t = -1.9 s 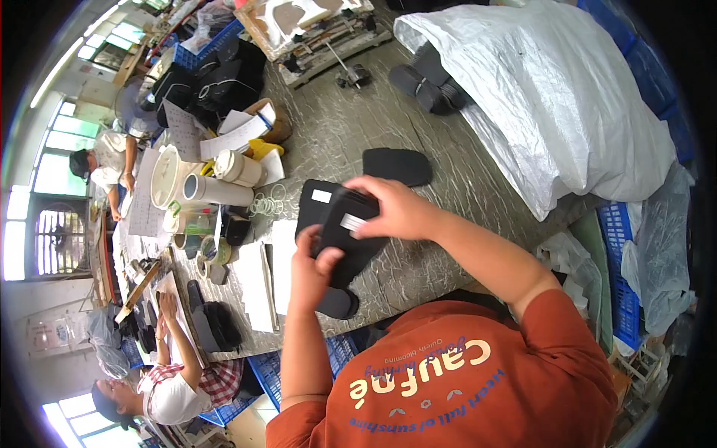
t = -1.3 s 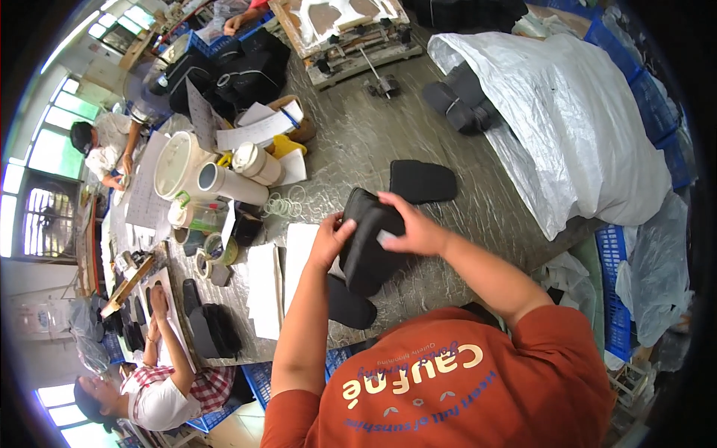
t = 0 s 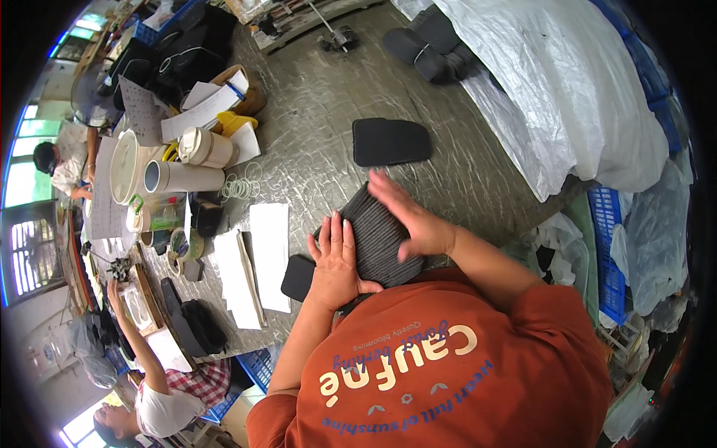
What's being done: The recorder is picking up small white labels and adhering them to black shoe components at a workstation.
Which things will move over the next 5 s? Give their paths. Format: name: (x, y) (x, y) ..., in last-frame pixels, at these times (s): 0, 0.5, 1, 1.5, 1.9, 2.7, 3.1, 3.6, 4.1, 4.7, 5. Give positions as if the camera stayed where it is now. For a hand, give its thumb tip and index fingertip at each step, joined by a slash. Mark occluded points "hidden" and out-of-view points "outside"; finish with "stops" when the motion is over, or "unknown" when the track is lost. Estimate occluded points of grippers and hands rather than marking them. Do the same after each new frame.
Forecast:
thick stack of labeled black shoe pieces: (375, 241) (364, 253) (359, 241) (362, 241) (375, 228) (384, 224) (383, 189) (279, 127) (287, 127) stops
pale rubber band: hidden hidden hidden (342, 206) (369, 212) (418, 226) (371, 208) (279, 123) (280, 117) stops
thin stack of black shoe pieces: (391, 142) (391, 142) (391, 142) (391, 142) (391, 142) (391, 142) (391, 142) (391, 142) (391, 142) (373, 154) (363, 163)
bundle of black and gray shoe pieces: (420, 54) (420, 54) (420, 54) (420, 54) (420, 54) (420, 54) (420, 54) (420, 54) (418, 52) (434, 145) (427, 140)
pale rubber band: (420, 54) (420, 54) (420, 54) (420, 54) (420, 54) (420, 54) (420, 54) (420, 54) (432, 98) (441, 146) (427, 139)
small black fabric scrap: hidden hidden hidden hidden hidden hidden hidden hidden hidden (473, 133) (521, 222)
left hand: (382, 293)/(344, 223) (374, 272)/(331, 213) (274, 174)/(271, 171) (343, 191)/(347, 189) (315, 234)/(320, 238) (369, 223)/(370, 202) (272, 203)/(267, 176) (271, 145)/(243, 138) (293, 173)/(269, 156) (405, 190)/(401, 170) (349, 171)/(318, 166)
right hand: (406, 246)/(379, 175) (405, 275)/(345, 230) (399, 274)/(355, 224) (401, 269)/(355, 220) (411, 255)/(377, 194) (415, 254)/(407, 177) (420, 212)/(383, 176) (310, 127)/(316, 115) (419, 72)/(432, 29) (464, 145)/(476, 122) (523, 222)/(521, 213)

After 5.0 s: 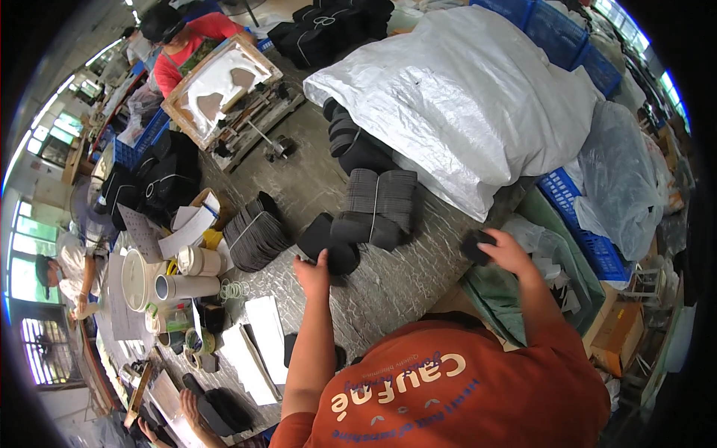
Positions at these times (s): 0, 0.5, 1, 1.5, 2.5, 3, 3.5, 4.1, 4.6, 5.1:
thin stack of black shoe pieces: (328, 244) (304, 279) (292, 284) stops
bundle of black and gray shoe pieces: (376, 208) (366, 205) (382, 235) (379, 256) (359, 239) (352, 233) (346, 228) stops
short stack of black shoe pieces: hidden hidden hidden hidden hidden (384, 267) (409, 280) (410, 289) (405, 283) (411, 289)
left hand: (318, 254)/(293, 256) (305, 285)/(298, 286) (375, 246)/(367, 248) (321, 272)/(322, 274) (295, 254)/(286, 256) (383, 288)/(346, 283) (391, 319)/(388, 292) (384, 300)/(359, 277) (399, 310)/(399, 294) (412, 315)/(390, 277)
right hand: (478, 246)/(475, 239) (381, 242)/(371, 187) (387, 277)/(368, 214) (409, 280)/(368, 237) (404, 265)/(378, 210) (404, 268)/(389, 209) (435, 251)/(415, 238) (420, 300)/(406, 250) (417, 300)/(402, 248) (420, 304)/(405, 259)

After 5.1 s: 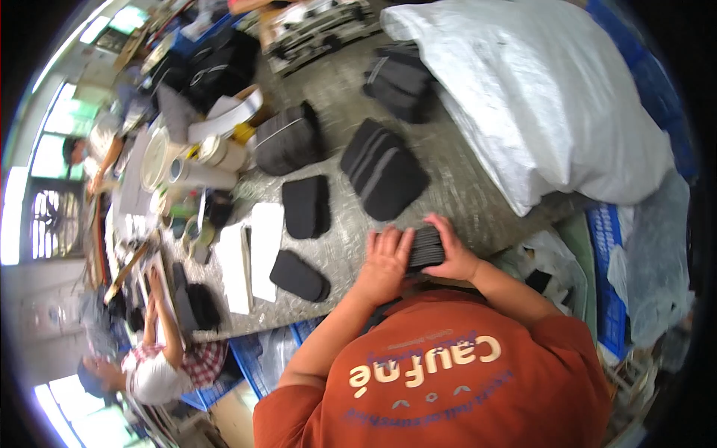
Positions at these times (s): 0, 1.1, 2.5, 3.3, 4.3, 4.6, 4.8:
short stack of black shoe pieces: (421, 249) (308, 269) stops
white label sheet: hidden (274, 236) (272, 289) (278, 298) stops
left hand: (413, 278)/(407, 229) (277, 249)/(263, 243) (274, 264)/(276, 266) (326, 301)/(322, 293) (329, 298)/(329, 290) stops
right hand: (426, 271)/(428, 218) (367, 222)/(402, 207) (292, 283)/(292, 269) (349, 249)/(348, 248) (345, 250)/(353, 238) (346, 247)/(353, 236) (349, 245)/(354, 235)

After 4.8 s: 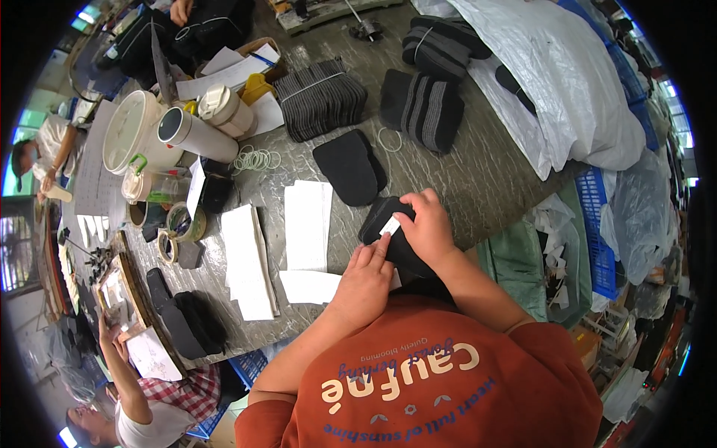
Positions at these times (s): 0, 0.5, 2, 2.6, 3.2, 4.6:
white label sheet: (319, 287) (319, 290) (321, 284) (318, 284) (316, 282) (365, 291)
small white label: (390, 226) (390, 225) (438, 181) (438, 181) (438, 181) hidden
small white label: hidden hidden (391, 227) (387, 228) (388, 225) (438, 192)
flat black shoe piece: (402, 240) (402, 237) (444, 196) (444, 196) (444, 196) hidden
flat black shoe piece: hidden hidden (402, 238) (402, 238) (402, 237) (446, 206)
left hand: (386, 278)/(383, 269) (383, 283)/(379, 277) (386, 275)/(378, 271) (386, 274)/(381, 264) (383, 276)/(377, 270) (361, 252)/(362, 266)
right hand: (398, 215)/(406, 203) (399, 210)/(408, 206) (395, 219)/(397, 219) (393, 220)/(395, 216) (397, 210)/(405, 201) (378, 265)/(381, 260)

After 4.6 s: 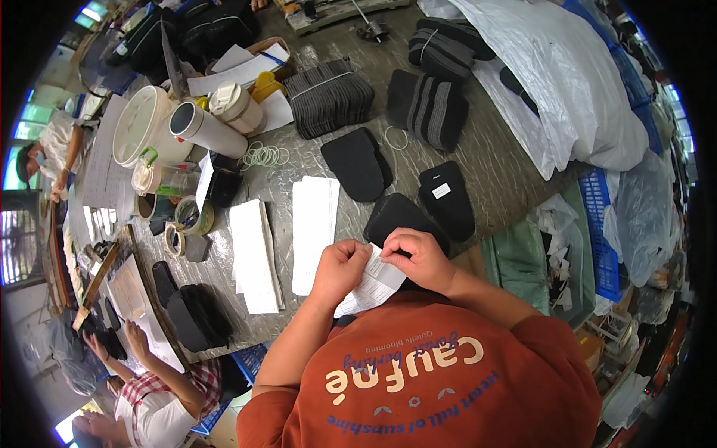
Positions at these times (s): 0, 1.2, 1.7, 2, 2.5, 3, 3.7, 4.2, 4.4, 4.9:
white label sheet: (370, 286) (359, 289) (360, 289) (360, 289) (360, 288) (383, 259) (374, 268) (392, 274) (392, 280) (393, 281)
small white label: hidden (393, 224) (393, 222) (393, 221) (404, 217) (439, 182) stops
flat black shoe piece: (406, 224) (406, 224) (406, 224) (407, 232) (413, 230) (451, 199) stops
left hand: (367, 247)/(368, 261) (389, 270)/(385, 260) (386, 270)/(383, 263) (383, 273)/(381, 269) (383, 270)/(379, 267) (375, 243)/(374, 242) (371, 252)/(373, 253) (386, 260)/(375, 257) (389, 263)/(383, 254) (391, 265)/(386, 255)
right hand: (384, 259)/(386, 255) (396, 217)/(401, 205) (401, 208)/(410, 198) (403, 206)/(411, 203) (421, 199)/(429, 199) (386, 243)/(395, 234) (388, 265)/(391, 259) (402, 211)/(405, 210) stops

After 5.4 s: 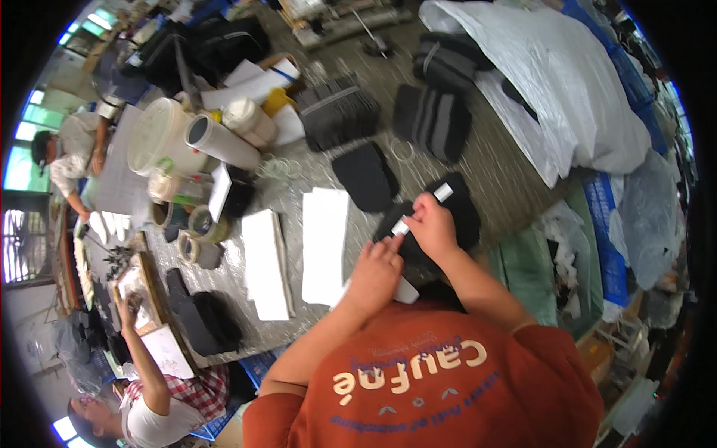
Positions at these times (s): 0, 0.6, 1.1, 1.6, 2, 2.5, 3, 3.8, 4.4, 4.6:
white label sheet: (399, 291) (367, 276) (341, 260) (346, 269) (349, 273) (346, 267) (343, 265) (346, 268) stops
small white label: (401, 227) (406, 221) (417, 208) (413, 216) (423, 227) (424, 231) (421, 231) (427, 232) stops
flat black shoe piece: (410, 239) (392, 278) (393, 265) (377, 280) (388, 283) (397, 275) (393, 280) (395, 272) stops
left hand: (395, 273)/(392, 261) (359, 247)/(354, 246) (314, 244)/(314, 247) (320, 249)/(318, 254) (322, 250)/(320, 254) (322, 250)/(321, 253) (320, 249)/(319, 253) (325, 254)/(323, 256) stops
right hand: (404, 223)/(415, 211) (414, 214)/(419, 213) (423, 202)/(426, 199) (420, 206)/(426, 200) (423, 217)/(427, 209) (419, 223)/(424, 211) (416, 224)/(422, 213) (422, 225)/(428, 213) stops

